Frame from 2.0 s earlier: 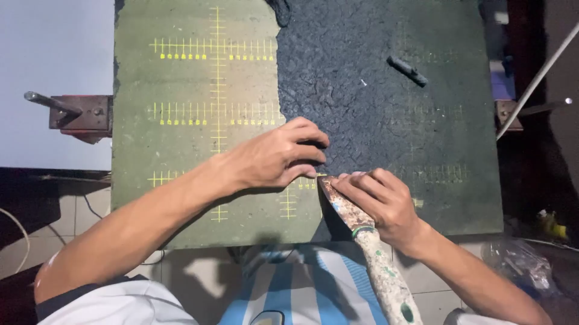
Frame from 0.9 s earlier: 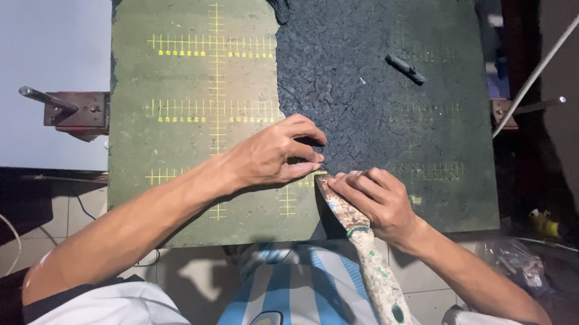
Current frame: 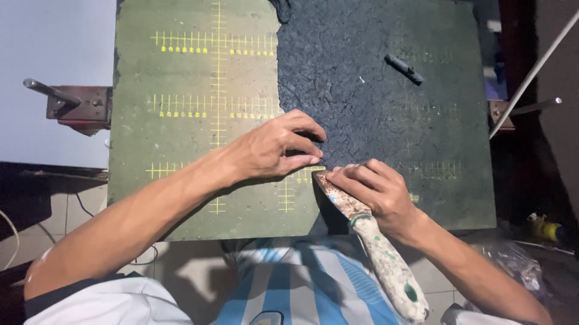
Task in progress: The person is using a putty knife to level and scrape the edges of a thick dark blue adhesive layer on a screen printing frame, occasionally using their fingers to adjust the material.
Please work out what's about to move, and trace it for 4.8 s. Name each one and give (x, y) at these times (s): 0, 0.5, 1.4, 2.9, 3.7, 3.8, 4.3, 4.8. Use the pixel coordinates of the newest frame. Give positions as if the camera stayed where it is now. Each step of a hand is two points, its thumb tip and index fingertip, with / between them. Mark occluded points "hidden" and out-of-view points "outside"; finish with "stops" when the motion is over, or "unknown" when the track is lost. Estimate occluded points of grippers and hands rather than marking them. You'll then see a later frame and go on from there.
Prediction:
paint-stained putty knife with white handle: (364, 224) (357, 223) (354, 221) (355, 210) (382, 218) (380, 216) (366, 220) (375, 212)
left hand: (318, 160)/(319, 158) (315, 137)/(323, 131) (310, 131)/(312, 115) (312, 155)/(306, 156) (320, 162)/(310, 158) (319, 162)/(309, 159) (320, 160)/(310, 157) (318, 146)/(309, 145)
right hand: (336, 190)/(328, 179) (336, 183)/(327, 174) (337, 183)/(320, 171) (325, 177)/(321, 168) (342, 186)/(338, 180) (339, 183)/(338, 177) (333, 182)/(332, 176) (343, 174)/(337, 169)

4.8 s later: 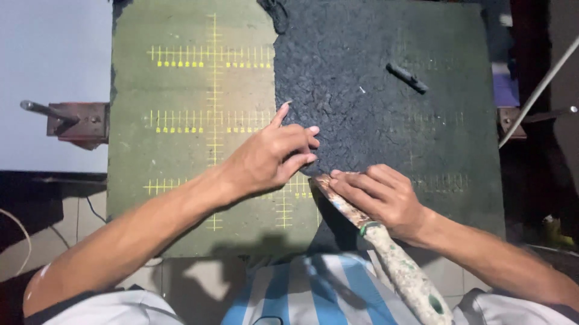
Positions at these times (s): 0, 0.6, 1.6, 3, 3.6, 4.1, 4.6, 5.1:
paint-stained putty knife with white handle: (374, 233) (353, 238) (358, 238) (346, 242) (356, 229) (336, 238) (361, 230) (332, 238)
left hand: (316, 161)/(307, 159) (309, 158)/(313, 156) (310, 168)/(305, 166) (312, 164)/(303, 162) (310, 162)/(312, 157) stops
right hand: (340, 193)/(334, 186) (326, 200)/(322, 188) (325, 192)/(325, 190) (320, 201)/(319, 191) (324, 201)/(322, 183) (314, 196)/(316, 186) (327, 200)/(321, 185) (316, 184)/(315, 186)

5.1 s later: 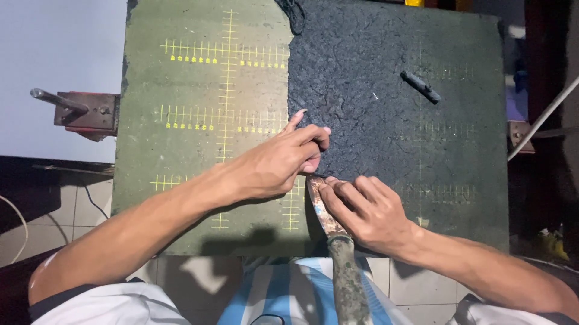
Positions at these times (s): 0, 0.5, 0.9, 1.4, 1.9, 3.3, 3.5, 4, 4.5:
paint-stained putty knife with white handle: (340, 244) (347, 250) (340, 237) (368, 252) (369, 246) (357, 242) (360, 246) (361, 245) (351, 243)
left hand: (316, 166)/(308, 171) (318, 167)/(309, 170) (317, 166)/(307, 170) (319, 176)/(329, 158) (335, 174)/(335, 111) (329, 169)/(334, 107) stops
right hand: (327, 188)/(325, 191) (326, 199)/(325, 195) (326, 197)/(323, 189) (341, 209)/(336, 198) (350, 209)/(334, 191) (335, 195)/(330, 187) stops

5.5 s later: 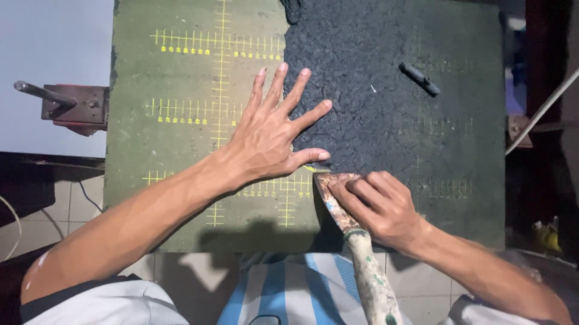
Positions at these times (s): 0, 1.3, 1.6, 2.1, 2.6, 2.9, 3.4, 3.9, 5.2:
paint-stained putty knife with white handle: (357, 239) (390, 238) (368, 242) (347, 233) (344, 232) (347, 220) (334, 228) (334, 211) (425, 211)
left hand: (326, 158)/(333, 100) (329, 172)/(333, 100) (327, 168)/(333, 103) (325, 164)/(332, 103) (319, 143)/(330, 105) (308, 153)/(330, 107) (307, 165)/(329, 106) (311, 160)/(327, 105) (335, 178)/(324, 112)
right hand: (338, 189)/(336, 185) (349, 192)/(349, 186) (348, 207)/(341, 190) (334, 190)/(326, 178) (331, 189)/(326, 179) (324, 183)/(321, 174) (318, 187)/(313, 176) (319, 181)/(314, 169) (371, 202)/(363, 163)

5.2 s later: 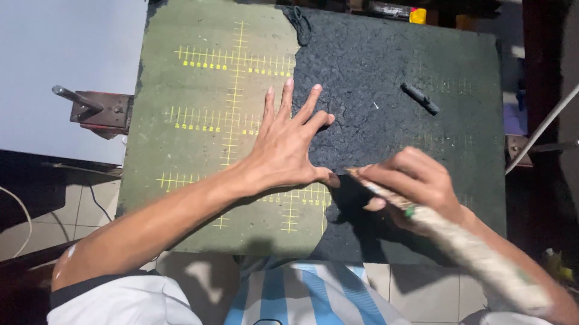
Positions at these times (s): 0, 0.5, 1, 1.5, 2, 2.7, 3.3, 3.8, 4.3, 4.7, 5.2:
paint-stained putty knife with white handle: (420, 218) (396, 240) (396, 242) (377, 243) (380, 244) (380, 241) (371, 237) (367, 234) (357, 235) (355, 240) (352, 240)
left hand: (337, 187)/(328, 124) (338, 177)/(335, 118) (328, 187)/(334, 118) (329, 172)/(334, 120) (339, 189)/(333, 117) (341, 172)/(334, 120) (330, 162)/(333, 120) (324, 168)/(333, 120) (322, 167)/(333, 121) stops
right hand: (369, 207)/(362, 171) (354, 196)/(351, 187) (357, 204)/(349, 193) (353, 203)/(342, 192) (348, 204)/(348, 199) (349, 203)/(345, 193) (344, 196)/(339, 188) (338, 194)/(334, 188) (334, 190)/(327, 184) (330, 195)/(327, 188) (331, 196)/(324, 187)

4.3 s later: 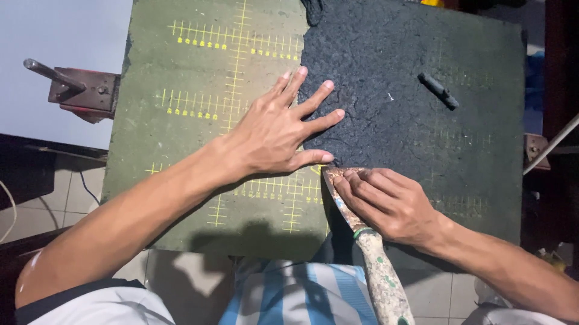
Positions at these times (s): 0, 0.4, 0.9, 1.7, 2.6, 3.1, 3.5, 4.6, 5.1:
paint-stained putty knife with white handle: (368, 240) (366, 245) (363, 245) (319, 232) (326, 224) (370, 224) (345, 236) (349, 239) (341, 238)
left hand: (329, 162)/(343, 112) (327, 162)/(345, 111) (327, 159)/(341, 113) (321, 126)/(338, 111) (312, 123)/(310, 121) (305, 161)/(316, 141) (313, 156)/(309, 152) (323, 157)/(318, 146) (327, 154)/(317, 146)
right hand: (344, 188)/(337, 182) (339, 194)/(336, 187) (341, 196)/(333, 186) (309, 181)/(308, 173) (312, 174)/(312, 167) (338, 178)/(336, 176) (324, 189)/(324, 186) (328, 187)/(329, 189) (328, 184)/(329, 183)

